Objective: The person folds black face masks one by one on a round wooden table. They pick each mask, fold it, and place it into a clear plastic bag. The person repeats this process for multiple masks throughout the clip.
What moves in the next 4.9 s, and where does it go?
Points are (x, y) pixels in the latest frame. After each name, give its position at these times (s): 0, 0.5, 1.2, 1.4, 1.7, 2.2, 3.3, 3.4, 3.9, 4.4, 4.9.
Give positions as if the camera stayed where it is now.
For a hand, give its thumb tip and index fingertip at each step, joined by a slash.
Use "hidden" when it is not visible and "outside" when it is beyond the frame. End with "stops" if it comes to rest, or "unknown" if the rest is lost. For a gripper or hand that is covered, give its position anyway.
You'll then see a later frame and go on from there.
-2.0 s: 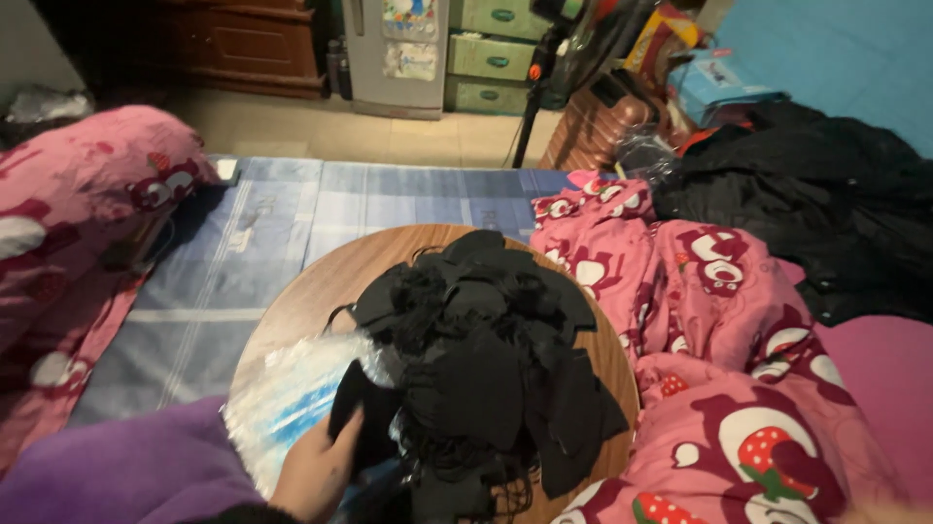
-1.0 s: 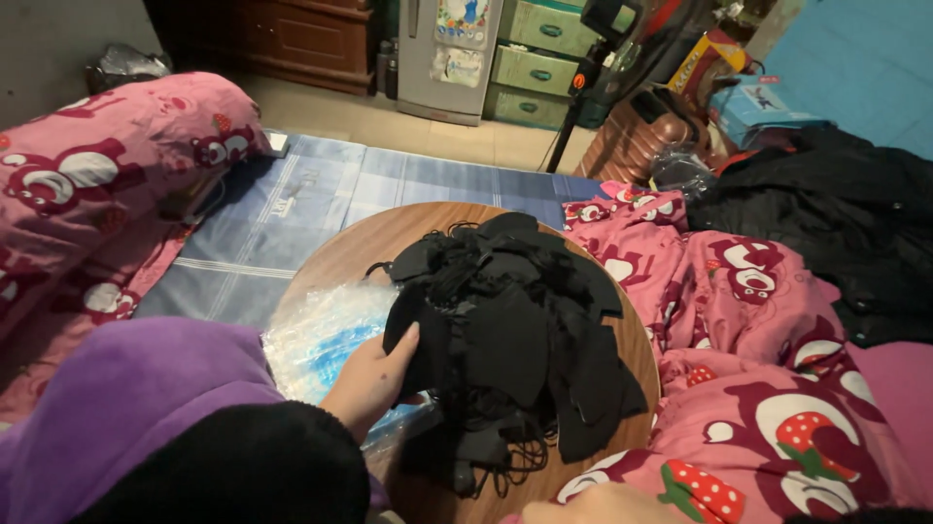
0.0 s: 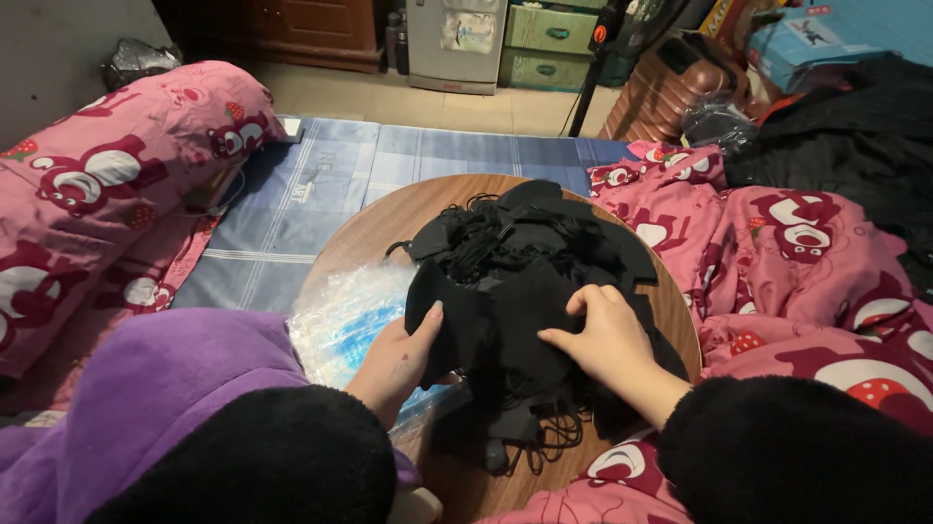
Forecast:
stack of black face masks: (445, 320) (455, 328) (440, 311) (452, 315) (487, 337) (491, 334) (454, 307) (448, 305) (457, 313) (431, 297) (471, 330)
black face mask: (534, 320) (520, 333) (511, 311) (512, 312) (506, 341) hidden hidden hidden hidden hidden hidden
black face mask: hidden hidden hidden hidden hidden hidden (524, 319) (524, 319) (533, 317) (532, 307) (523, 347)
left hand: (460, 298)/(465, 334) (448, 325)/(455, 310) (456, 297)/(480, 314) (469, 297)/(502, 317) (491, 315)/(500, 356) (490, 323)/(485, 357) (449, 288)/(476, 316) (438, 284)/(469, 309) (452, 294)/(470, 326) (426, 272)/(447, 314) (471, 316)/(469, 341)
right hand: (548, 336)/(572, 312) (534, 306)/(532, 296) (544, 289)/(553, 274) (534, 283)/(533, 260) (510, 303)/(501, 282) (501, 309)/(501, 259) (526, 321)/(528, 315) (527, 314)/(537, 306) (545, 332)/(568, 288) (565, 282)/(583, 275) (518, 324)/(524, 320)

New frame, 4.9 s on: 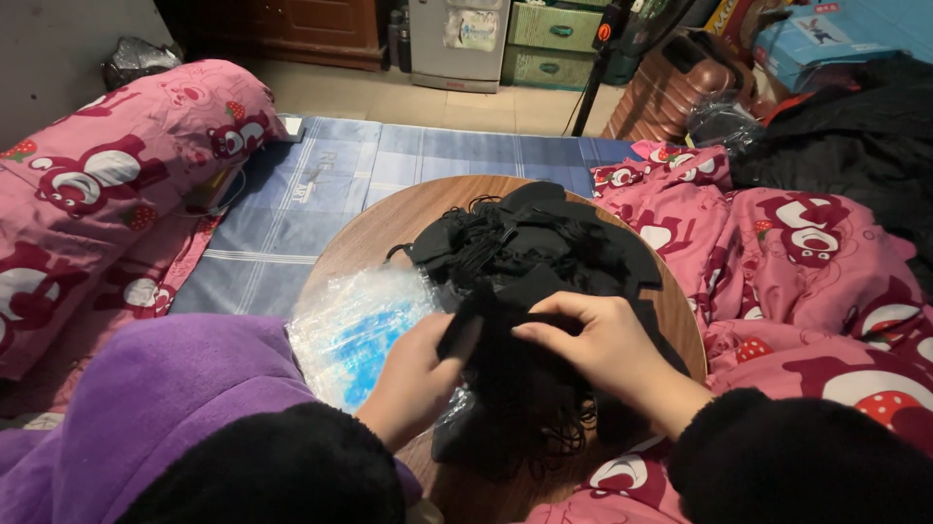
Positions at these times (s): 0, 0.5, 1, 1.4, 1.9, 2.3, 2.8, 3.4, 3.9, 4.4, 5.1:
stack of black face masks: (472, 338) (440, 317) (488, 349) (491, 352) (487, 341) (492, 345) (458, 320) (470, 325) (461, 327) (458, 320) (464, 331)
black face mask: (525, 357) (510, 315) (507, 352) (506, 355) hidden hidden hidden hidden hidden hidden hidden
black face mask: hidden hidden hidden hidden hidden hidden (531, 322) (539, 316) (540, 315) (587, 256) (522, 338)
left hand: (472, 324)/(471, 349) (454, 297)/(487, 307) (495, 327)/(512, 358) (503, 335)/(510, 365) (486, 346)/(482, 371) (492, 349)/(484, 373) (458, 301)/(464, 347) (474, 311)/(474, 352) (469, 308)/(472, 348) (460, 301)/(468, 343) (485, 320)/(484, 361)
right hand: (521, 332)/(526, 328) (542, 293)/(554, 275) (507, 318)/(501, 291) (507, 318)/(501, 299) (494, 328)/(491, 272) (485, 348)/(471, 308) (520, 333)/(519, 305) (550, 340)/(574, 289) (558, 310)/(578, 304) (649, 231)/(647, 236) (535, 291)/(542, 266)

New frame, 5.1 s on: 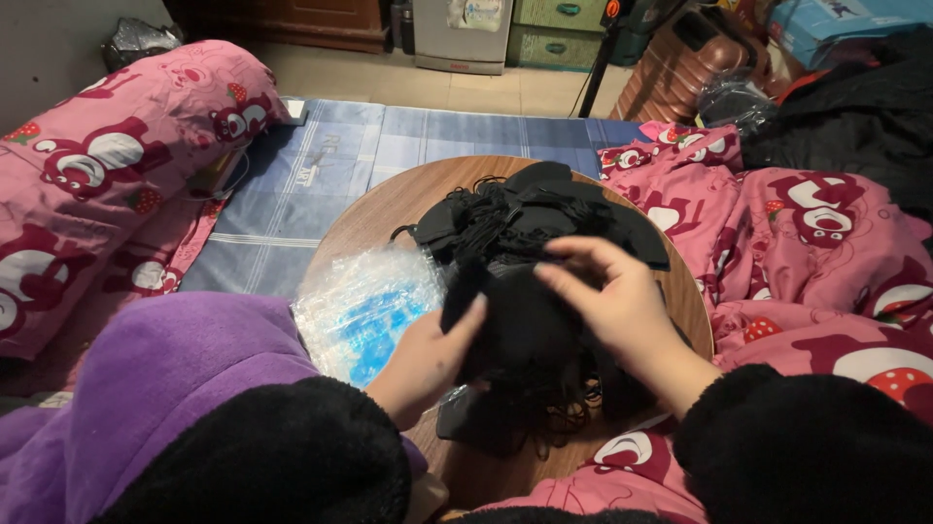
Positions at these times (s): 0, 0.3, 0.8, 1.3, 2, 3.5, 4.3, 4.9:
stack of black face masks: (469, 313) (448, 298) (487, 324) (491, 333) (492, 327) (457, 301) (425, 290) (461, 307)
black face mask: (528, 320) (515, 294) (507, 327) (507, 336) hidden hidden hidden hidden
black face mask: hidden hidden hidden hidden hidden (542, 305) (572, 252) (513, 311)
left hand: (490, 301)/(489, 343) (477, 267)/(490, 311) (505, 298)/(505, 334) (498, 307)/(505, 352) (511, 337)/(501, 362) (453, 272)/(476, 313) (411, 264)/(436, 299) (490, 281)/(510, 315)
right hand: (541, 272)/(548, 248) (551, 273)/(559, 255) (522, 288)/(515, 269) (512, 301)/(505, 287) (490, 314)/(484, 275) (560, 315)/(568, 258) (591, 241)/(606, 242) (530, 280)/(529, 243)

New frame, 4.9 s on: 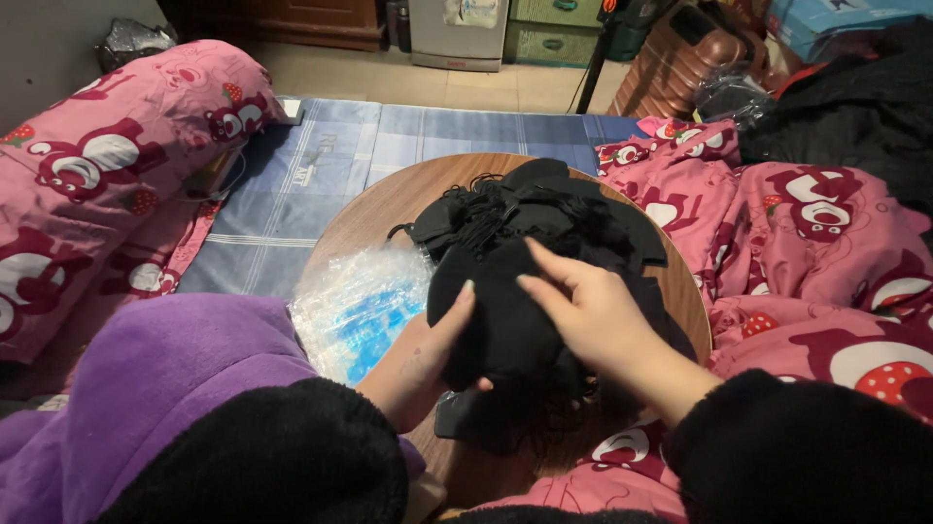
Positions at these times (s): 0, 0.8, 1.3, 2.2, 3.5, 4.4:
stack of black face masks: (458, 306) (495, 331) (496, 343) (464, 307) (470, 305) (437, 296)
black face mask: (510, 309) (509, 334) hidden hidden hidden hidden
black face mask: (518, 315) (518, 315) (518, 315) (518, 315) (523, 334) (507, 289)
left hand: (486, 279)/(507, 313) (511, 323)/(519, 332) (516, 340)/(505, 362) (472, 282)/(482, 331) (485, 300)/(479, 337) (445, 267)/(468, 312)
right hand: (527, 278)/(525, 241) (502, 301)/(501, 282) (486, 325)/(476, 294) (589, 291)/(601, 252) (537, 312)/(539, 297) (533, 291)/(537, 277)

